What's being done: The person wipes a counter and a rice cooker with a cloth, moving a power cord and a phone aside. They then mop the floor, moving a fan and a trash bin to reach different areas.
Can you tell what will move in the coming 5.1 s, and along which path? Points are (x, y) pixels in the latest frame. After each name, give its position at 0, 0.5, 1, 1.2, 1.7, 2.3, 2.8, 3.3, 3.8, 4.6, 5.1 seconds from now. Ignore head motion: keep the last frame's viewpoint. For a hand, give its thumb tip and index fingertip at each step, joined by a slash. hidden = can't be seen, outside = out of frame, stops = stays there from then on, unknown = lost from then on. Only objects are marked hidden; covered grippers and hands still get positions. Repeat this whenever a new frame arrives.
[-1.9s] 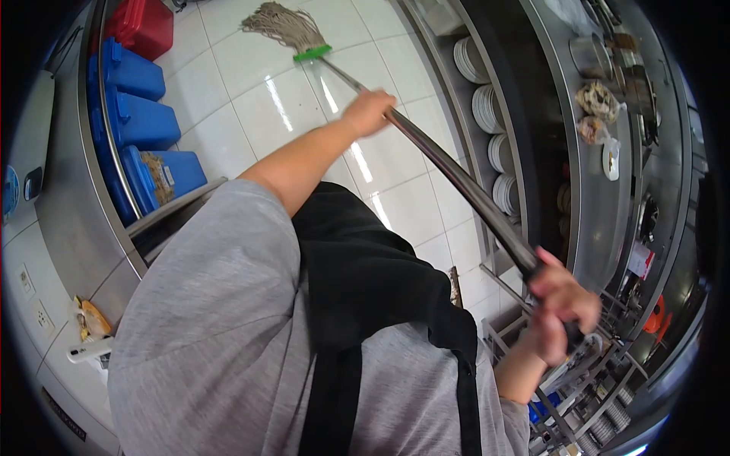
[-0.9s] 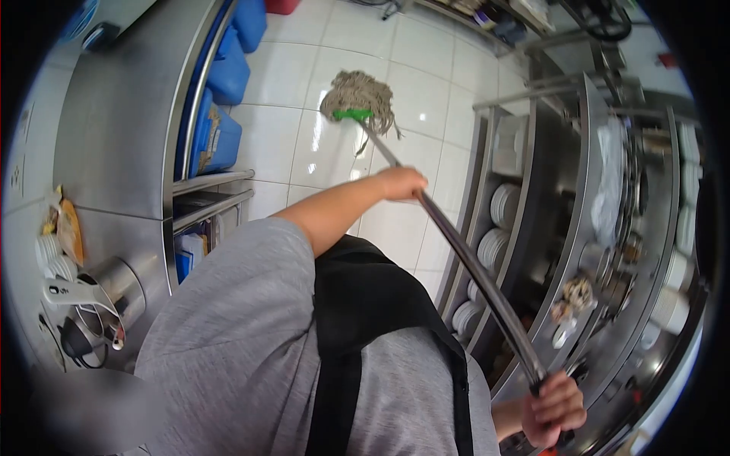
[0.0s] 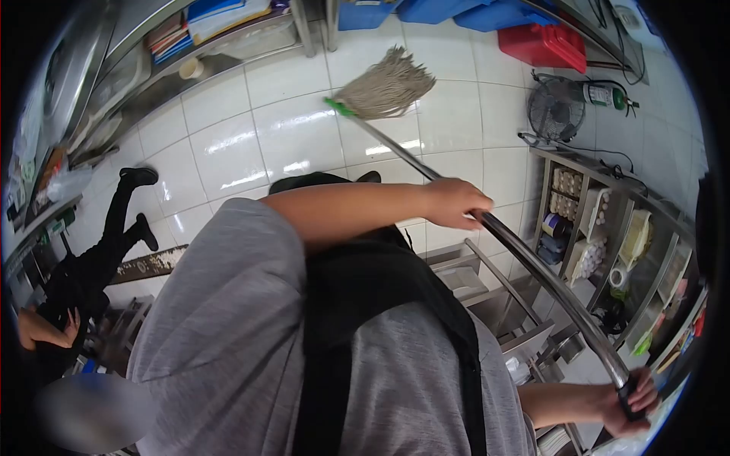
string mop with green clamp and metal handle: (424, 170) (207, 176) (211, 207) (292, 215) (395, 285) (151, 214) (102, 240) (138, 253) (307, 325) (134, 286) (111, 262)
left hand: (474, 226)/(474, 214) (222, 164)/(219, 161) (260, 195)/(258, 191) (349, 210)/(346, 205) (433, 333)/(439, 319) (232, 215)/(223, 204) (130, 215)/(127, 212) (204, 220)/(196, 217) (379, 320)/(380, 303) (174, 308)/(168, 294) (124, 247)/(122, 245)

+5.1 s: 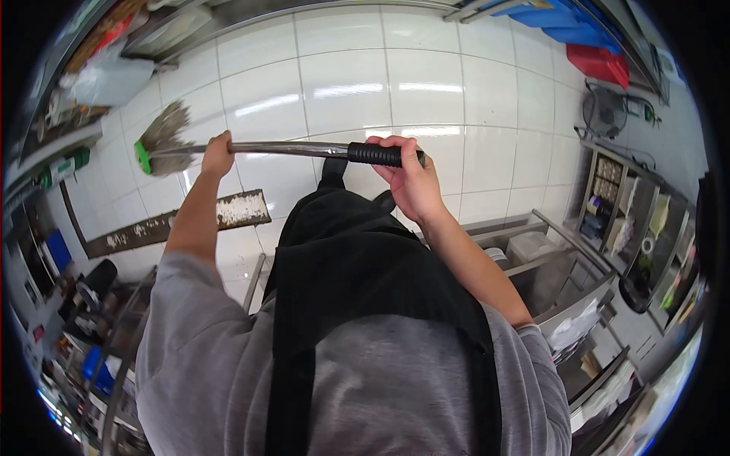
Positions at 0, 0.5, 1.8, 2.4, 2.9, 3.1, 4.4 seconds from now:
string mop with green clamp and metal handle: (240, 147) (447, 111) (591, 170) (392, 151) (325, 102) (412, 71) (632, 82)
left hand: (231, 148)/(230, 144) (432, 123)/(421, 121) (562, 200)/(567, 194) (349, 154)/(330, 148) (301, 133)/(285, 134) (394, 103)/(382, 103) (641, 60)/(636, 45)
right hand: (415, 138)/(392, 142) (637, 277)/(631, 266) (631, 373)/(638, 350) (575, 191)/(545, 191) (478, 263)/(476, 266) (475, 272)/(473, 277) (613, 188)/(610, 190)

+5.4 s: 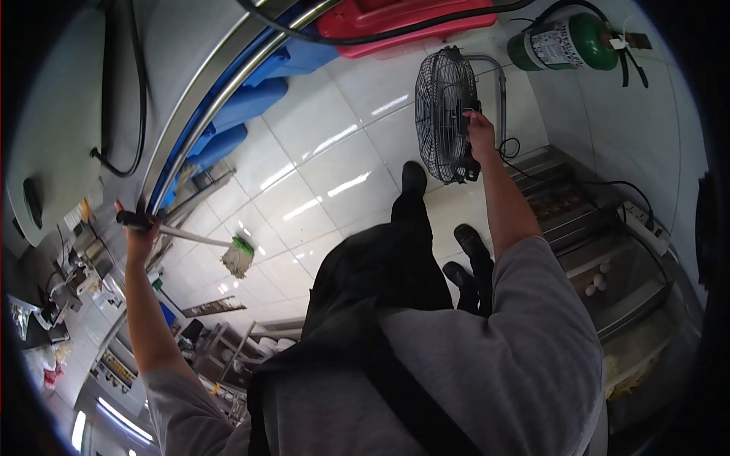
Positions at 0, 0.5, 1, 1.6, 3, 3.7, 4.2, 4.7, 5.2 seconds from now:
string mop with green clamp and metal handle: (192, 236) (191, 234) (182, 239) (188, 335) (172, 379) (159, 360) (158, 365) (153, 350) (151, 349)
black wire floor fan: (447, 114) (457, 125) (467, 120) (220, 370) hidden hidden hidden hidden hidden
left hand: (156, 220)/(119, 203) (156, 221)/(155, 216) (155, 220)/(120, 202) (191, 324)/(182, 318) (166, 355)/(166, 355) (160, 343)/(161, 344) (164, 339)/(166, 340) (175, 344)/(177, 346) (161, 337)/(160, 340)
right hand: (473, 112)/(464, 114) (489, 111)/(486, 115) (506, 110)/(509, 110) (190, 342)/(177, 310) (149, 400)/(146, 395) (149, 375)/(147, 371) (153, 363)/(152, 361) (155, 348)/(153, 347) (152, 347)/(150, 346)

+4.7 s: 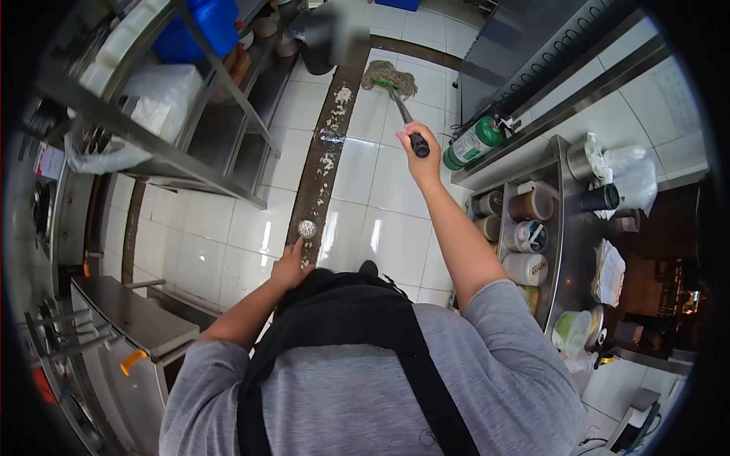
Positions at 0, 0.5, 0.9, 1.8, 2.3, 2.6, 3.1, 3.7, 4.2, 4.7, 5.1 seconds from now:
string mop with green clamp and metal handle: (401, 106) (415, 54) (471, 140) (489, 229) (457, 183) (451, 176) (464, 178) (436, 298) (477, 187) (459, 206) (448, 249)
left hand: (314, 268)/(301, 239) (389, 127)/(389, 95) (458, 195)/(452, 188) (461, 255)/(466, 252) (426, 247)/(432, 241) (425, 233)/(431, 238) (446, 180)/(445, 180) (394, 346)/(404, 340) (444, 225)/(449, 220) (430, 250)/(432, 246) (411, 312)/(414, 305)
right hand: (397, 138)/(410, 135) (417, 109)/(430, 101) (572, 302)/(566, 300) (520, 358)/(534, 380) (566, 377)/(591, 362) (569, 360)/(577, 364) (484, 333)/(489, 343) outside (491, 331)/(496, 328) (473, 388)/(475, 390) outside

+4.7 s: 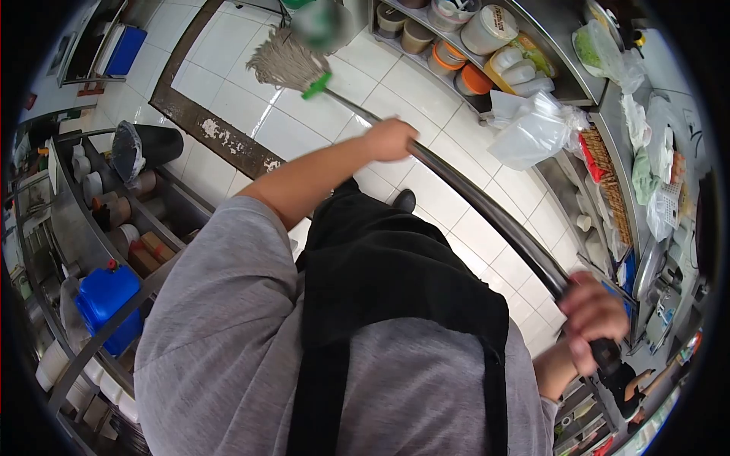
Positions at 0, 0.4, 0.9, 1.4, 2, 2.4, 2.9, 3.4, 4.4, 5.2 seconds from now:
string mop with green clamp and metal handle: (367, 116) (419, 175) (256, 56) (244, 62) (329, 106) (229, 71) (232, 68) (452, 156) (479, 167) (204, 80)
left hand: (407, 149)/(405, 144) (463, 228)/(458, 219) (280, 70)/(276, 57) (290, 92)/(291, 73) (410, 141)/(403, 134) (259, 76)/(248, 68) (264, 91)/(259, 68) (480, 206)/(499, 192) (502, 235)/(501, 227) (279, 94)/(270, 91)
right hand: (570, 349)/(576, 340) outside/(607, 449) (283, 83)/(280, 82) (338, 151)/(338, 131) (617, 450)/(643, 404) (256, 83)/(264, 81) (329, 113)/(334, 103) (585, 416)/(594, 408) unknown

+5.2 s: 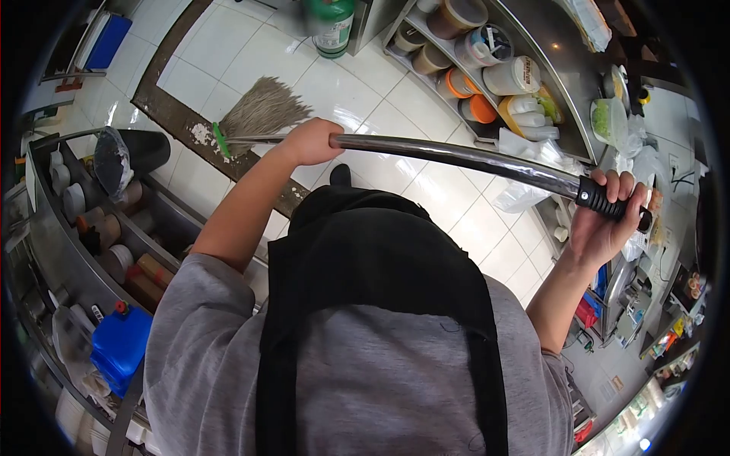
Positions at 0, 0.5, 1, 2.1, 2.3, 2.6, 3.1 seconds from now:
string mop with green clamp and metal handle: (279, 139) (451, 98) (455, 5) outside stops
left hand: (342, 149)/(331, 143) (529, 134)/(522, 120) outside (415, 20)/(404, 14) (409, 7)/(399, 3) (382, 28)/(376, 22) (449, 67)/(444, 59)

